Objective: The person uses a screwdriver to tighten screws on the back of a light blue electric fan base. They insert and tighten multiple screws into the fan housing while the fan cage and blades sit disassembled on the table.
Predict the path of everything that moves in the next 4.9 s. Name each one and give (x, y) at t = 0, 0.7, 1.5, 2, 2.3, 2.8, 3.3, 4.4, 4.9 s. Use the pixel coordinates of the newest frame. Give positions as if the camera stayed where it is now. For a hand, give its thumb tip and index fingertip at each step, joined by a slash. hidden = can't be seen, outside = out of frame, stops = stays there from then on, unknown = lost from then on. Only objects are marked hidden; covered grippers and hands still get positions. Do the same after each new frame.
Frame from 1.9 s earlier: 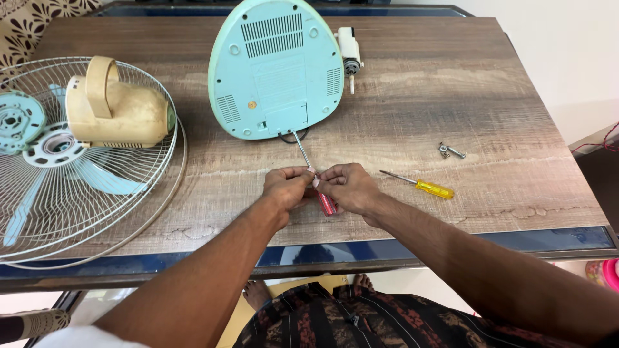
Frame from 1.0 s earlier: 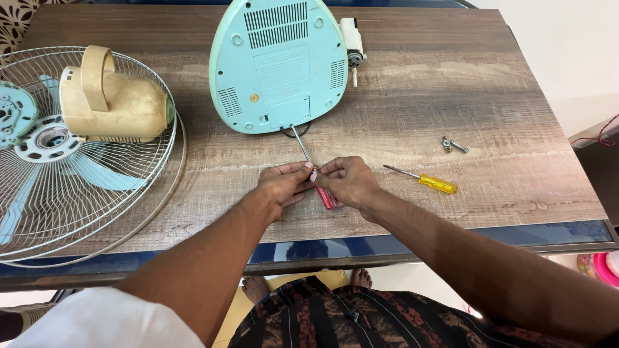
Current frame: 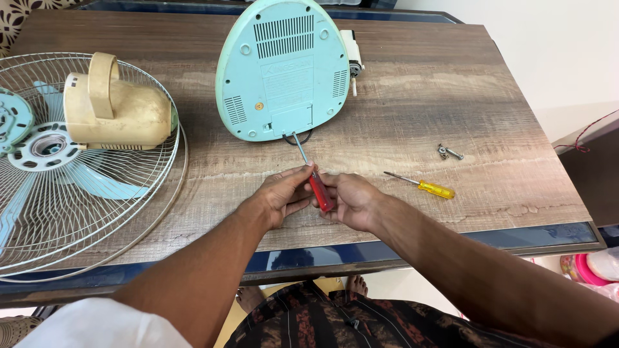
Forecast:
right hand: (322, 174)/(310, 187) (320, 207)/(334, 180) (341, 186)/(324, 188) (323, 194)/(345, 175) (326, 190)/(345, 186) (341, 183)/(327, 194) (326, 191)/(350, 171) (334, 172)/(324, 190) (327, 195)/(345, 187)

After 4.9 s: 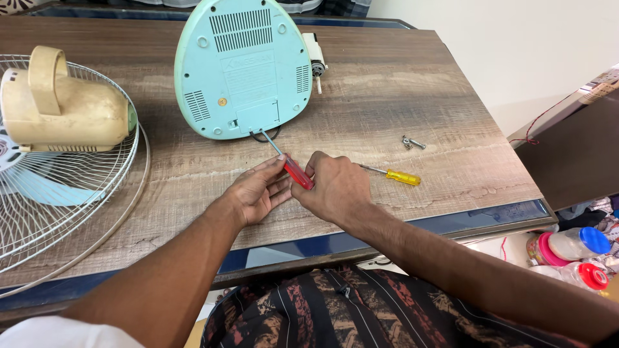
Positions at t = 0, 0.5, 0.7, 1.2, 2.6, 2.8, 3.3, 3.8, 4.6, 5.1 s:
right hand: (298, 188)/(315, 180) (300, 173)/(295, 191) (302, 172)/(291, 190) (291, 197)/(316, 173) (292, 196)/(321, 177) (292, 195)/(319, 183) (294, 169)/(292, 188) (292, 180)/(316, 177) (295, 176)/(311, 198) (294, 168)/(287, 193)

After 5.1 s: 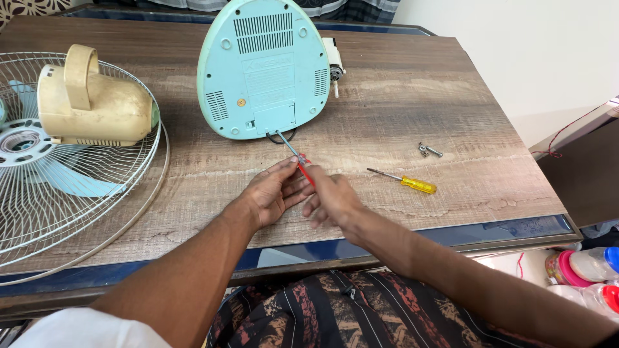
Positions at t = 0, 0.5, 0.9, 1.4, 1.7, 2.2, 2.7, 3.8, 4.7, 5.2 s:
right hand: (310, 170)/(302, 195) (307, 179)/(329, 183) (309, 171)/(304, 194) (304, 173)/(327, 177) (304, 188)/(334, 180) (301, 182)/(302, 192) (302, 189)/(325, 181) (307, 178)/(303, 200) (317, 168)/(293, 187) (309, 190)/(324, 170)

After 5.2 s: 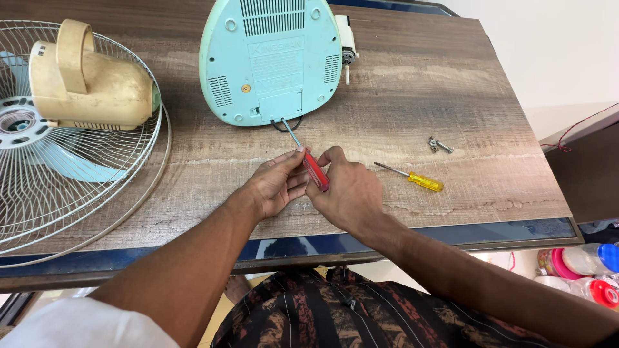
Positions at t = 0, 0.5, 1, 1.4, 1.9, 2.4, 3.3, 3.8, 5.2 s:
right hand: (311, 185)/(327, 164) (335, 171)/(312, 179) (313, 184)/(335, 166) (312, 169)/(313, 182) (328, 158)/(312, 185) (311, 181)/(331, 174) (311, 169)/(319, 179) (310, 174)/(321, 178) (321, 172)/(302, 186)

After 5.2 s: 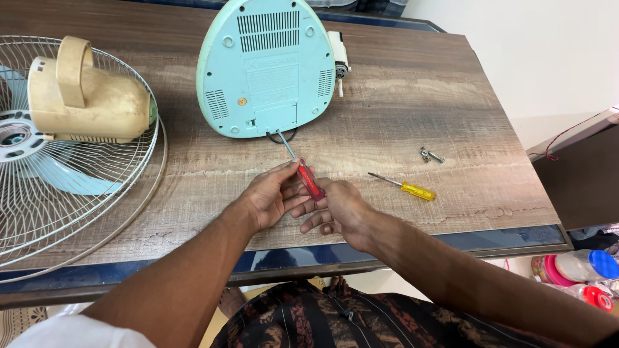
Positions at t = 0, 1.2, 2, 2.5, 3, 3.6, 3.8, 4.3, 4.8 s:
right hand: (318, 183)/(299, 196) (308, 184)/(310, 197) (311, 182)/(314, 193) (313, 175)/(299, 196) (307, 182)/(305, 190) (315, 197)/(335, 175) (316, 193)/(332, 178) (329, 180)/(313, 196) (316, 191)/(331, 181)

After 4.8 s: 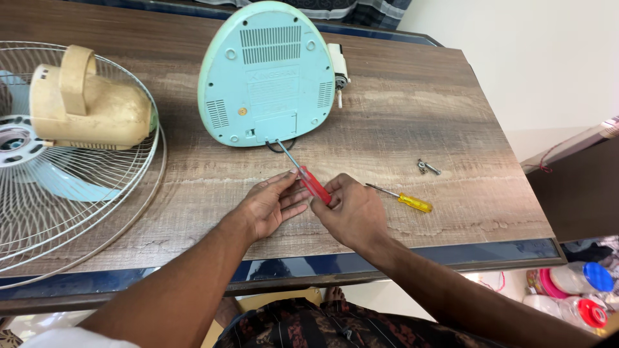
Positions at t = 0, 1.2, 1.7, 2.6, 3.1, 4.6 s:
red-handled screwdriver: (303, 172) (298, 171) (296, 172) (297, 172) (295, 172) (353, 169)
left hand: (294, 173)/(304, 175) (293, 170)/(302, 172) (293, 169)/(303, 173) (294, 172)/(301, 174) (295, 169)/(299, 176) (340, 195)/(339, 182)
right hand: (314, 202)/(329, 192) (310, 192)/(318, 194) (310, 194)/(309, 195) (308, 196)/(315, 196) (313, 191)/(307, 199) (350, 200)/(353, 195)

